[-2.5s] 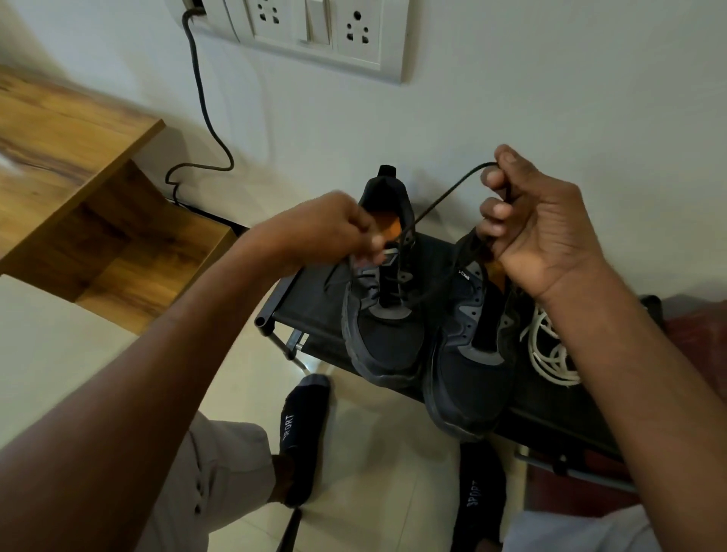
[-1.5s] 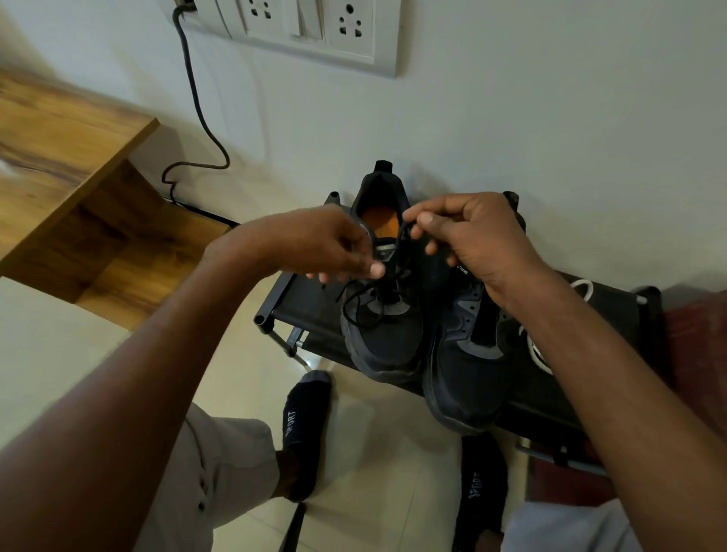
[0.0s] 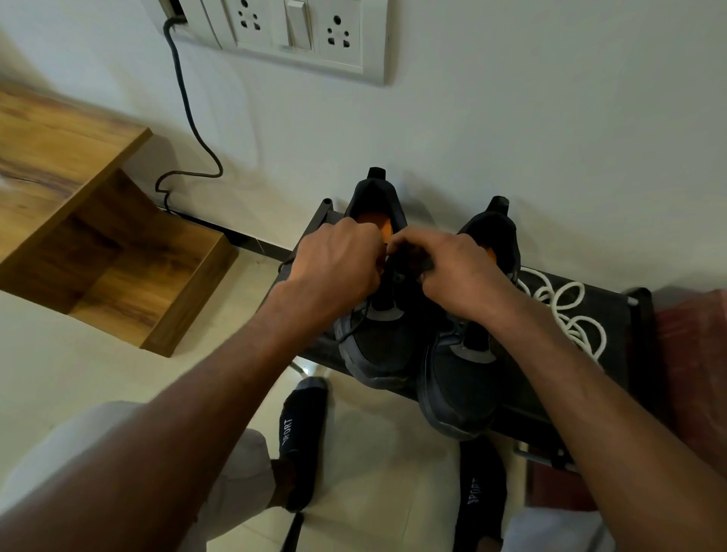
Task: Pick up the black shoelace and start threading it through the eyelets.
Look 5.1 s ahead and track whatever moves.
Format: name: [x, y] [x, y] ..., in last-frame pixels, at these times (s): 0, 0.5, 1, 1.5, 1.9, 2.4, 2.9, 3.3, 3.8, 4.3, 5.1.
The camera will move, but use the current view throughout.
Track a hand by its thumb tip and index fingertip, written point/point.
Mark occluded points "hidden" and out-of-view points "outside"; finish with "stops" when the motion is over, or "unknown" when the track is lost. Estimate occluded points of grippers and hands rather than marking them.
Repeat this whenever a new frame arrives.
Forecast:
black shoelace: [381, 279] [383, 280] [391, 280] [392, 282] [390, 281] [393, 279] [391, 281] [396, 281] [385, 278] [379, 283] [386, 279]
left hand: [370, 259]/[374, 254] [374, 262]/[392, 255] [383, 269]/[377, 257] [377, 274]/[385, 270] [378, 269]/[377, 257] [378, 276]/[381, 272] [377, 273]/[375, 255] [382, 271]/[388, 275] [375, 240]/[380, 238] [367, 237]/[379, 244] [375, 240]/[380, 242]
right hand: [431, 279]/[388, 247] [425, 276]/[390, 245] [415, 275]/[387, 245] [424, 274]/[388, 244] [415, 275]/[386, 243] [417, 272]/[385, 240] [413, 273]/[384, 242] [409, 275]/[400, 236] [410, 269]/[409, 274] [392, 283]/[406, 270] [398, 272]/[405, 280]

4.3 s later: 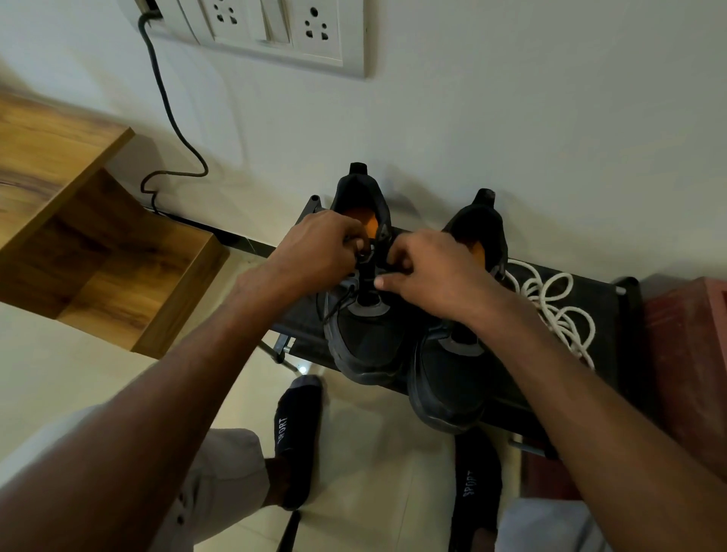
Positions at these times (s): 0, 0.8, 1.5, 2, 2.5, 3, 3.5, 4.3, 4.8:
black shoelace: [366, 279] [373, 275] [373, 277] [362, 276] [382, 250] [348, 249] [352, 248] [353, 253] [349, 260]
left hand: [353, 233]/[366, 240] [360, 236]/[366, 238] [345, 276]/[376, 247] [363, 253]/[367, 226] [362, 165]/[395, 215] [360, 196]/[363, 201] [369, 195]/[369, 201] [346, 225]/[357, 212] [325, 242]/[358, 231]
right hand: [379, 279]/[394, 265] [385, 268]/[392, 276] [383, 280]/[390, 272] [379, 274]/[369, 264] [394, 196]/[396, 190] [371, 225]/[368, 208] [379, 218]/[379, 191] [378, 230]/[369, 228] [369, 246]/[363, 241]

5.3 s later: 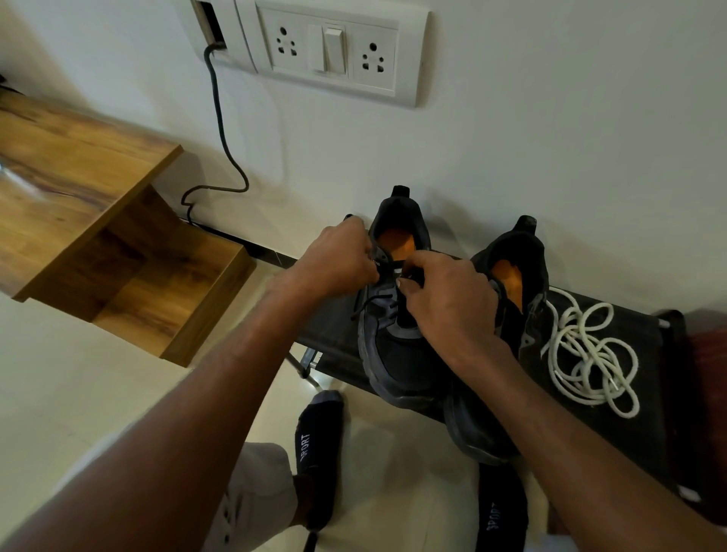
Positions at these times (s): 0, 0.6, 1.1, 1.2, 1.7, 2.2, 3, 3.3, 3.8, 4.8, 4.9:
black shoelace: [386, 282] [384, 289] [389, 292] [388, 282] [387, 292] [362, 252] [376, 286] [367, 281] [407, 264] [400, 280] [399, 283]
left hand: [370, 274]/[371, 262] [391, 262]/[381, 260] [384, 286]/[376, 278] [386, 259]/[378, 258] [388, 280]/[362, 280] [358, 187]/[361, 197] [369, 264]/[357, 265] [361, 259]/[349, 257] [421, 194]/[427, 214] [404, 275]/[392, 282] [420, 267]/[411, 260]
right hand: [403, 272]/[404, 264] [399, 296]/[406, 251] [399, 290]/[407, 244] [401, 290]/[409, 243] [408, 281]/[407, 244] [428, 281]/[408, 245] [396, 279]/[377, 262] [371, 289]/[390, 307] [445, 206]/[447, 208] [456, 232]/[450, 235] [447, 240]/[433, 241]

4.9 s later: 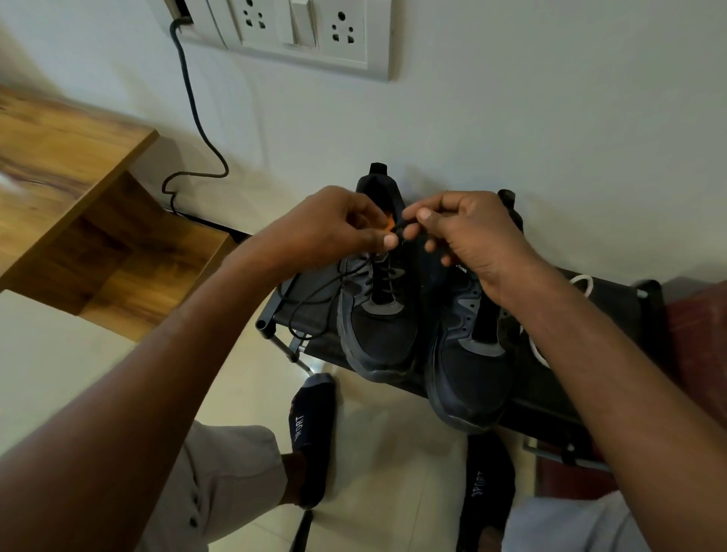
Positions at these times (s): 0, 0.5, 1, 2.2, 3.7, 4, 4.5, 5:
black shoelace: [377, 259] [380, 257] [383, 268] [396, 269] [386, 269] [403, 230] [385, 269] [387, 266]
left hand: [396, 242]/[388, 236] [385, 237]/[380, 240] [372, 246]/[384, 247] [386, 255]/[387, 261] [362, 228]/[375, 226] [358, 231]/[381, 227] [367, 261]/[385, 228] [353, 250]/[375, 226]
right hand: [424, 215]/[410, 216] [408, 221]/[399, 214] [431, 270]/[396, 236] [418, 266]/[410, 232] [396, 258]/[407, 264] [433, 181]/[425, 189] [400, 262]/[407, 254] [409, 255]/[411, 253]

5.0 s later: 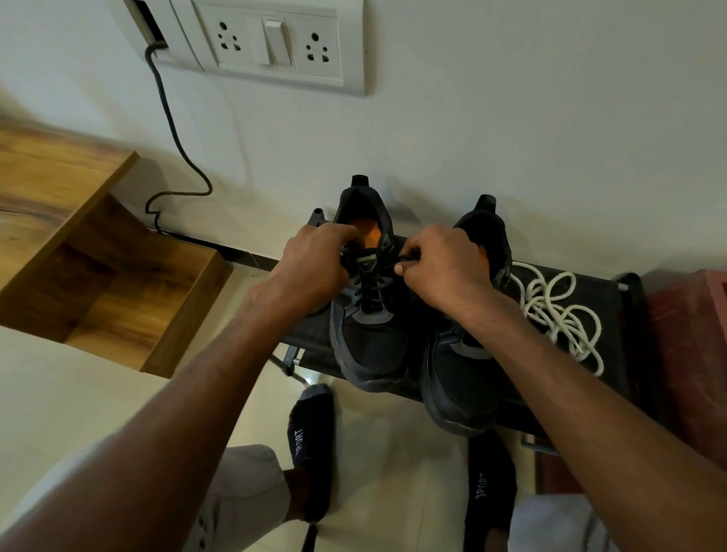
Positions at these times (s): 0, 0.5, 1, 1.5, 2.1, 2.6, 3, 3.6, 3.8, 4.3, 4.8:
black shoelace: [375, 277] [380, 248] [382, 246] [365, 257] [357, 260] [361, 270] [366, 267] [364, 269] [365, 268] [360, 269] [357, 273]
left hand: [341, 263]/[362, 238] [361, 183]/[370, 207] [381, 240]/[377, 249] [357, 177]/[372, 207] [356, 204]/[373, 214] [343, 206]/[345, 224] [332, 252]/[361, 222] [326, 252]/[355, 231] [328, 252]/[354, 231] [329, 256]/[331, 245] [351, 258]/[342, 254]
right hand: [396, 264]/[398, 262] [404, 199]/[393, 195] [423, 218]/[408, 212] [406, 231]/[374, 217] [367, 236]/[366, 217] [376, 230]/[366, 236] [371, 247]/[362, 235] [365, 246]/[366, 243] [371, 249]/[365, 251] [358, 251]/[356, 239] [356, 272]/[347, 248]

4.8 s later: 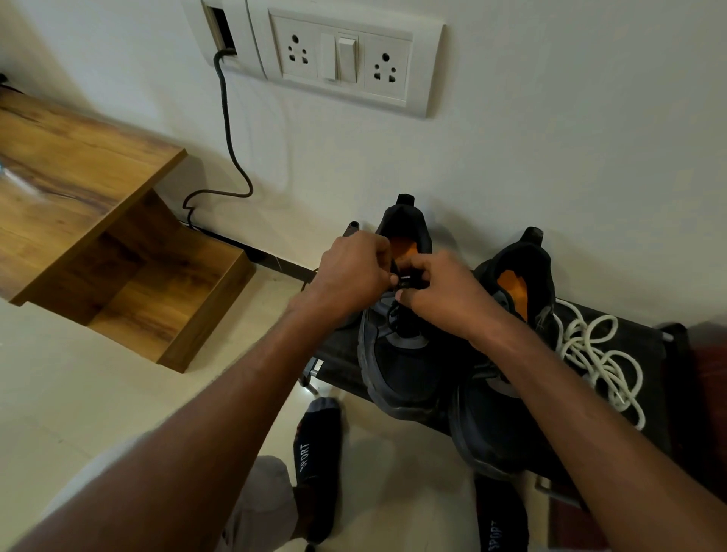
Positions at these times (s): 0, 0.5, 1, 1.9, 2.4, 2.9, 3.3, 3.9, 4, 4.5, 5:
black shoelace: [395, 294] [379, 268] [391, 260] [400, 290] [376, 289] [425, 263] [403, 265] [403, 279] [407, 294] [402, 292] [410, 296]
left hand: [390, 277]/[382, 272] [370, 180]/[364, 203] [392, 178]/[394, 188] [380, 263]/[376, 266] [369, 270]/[353, 268] [441, 191]/[450, 216] [376, 299]/[359, 306] [405, 271]/[388, 294] [404, 296]/[384, 316] [410, 257]/[410, 267] [405, 266]/[415, 268]
right hand: [394, 292]/[386, 267] [431, 249]/[421, 251] [429, 253]/[423, 254] [419, 273]/[400, 263] [389, 297]/[406, 299] [491, 195]/[490, 191] [489, 213]/[477, 204] [459, 228]/[450, 233] [459, 235]/[445, 236] [440, 250]/[427, 238] [451, 293]/[428, 259]

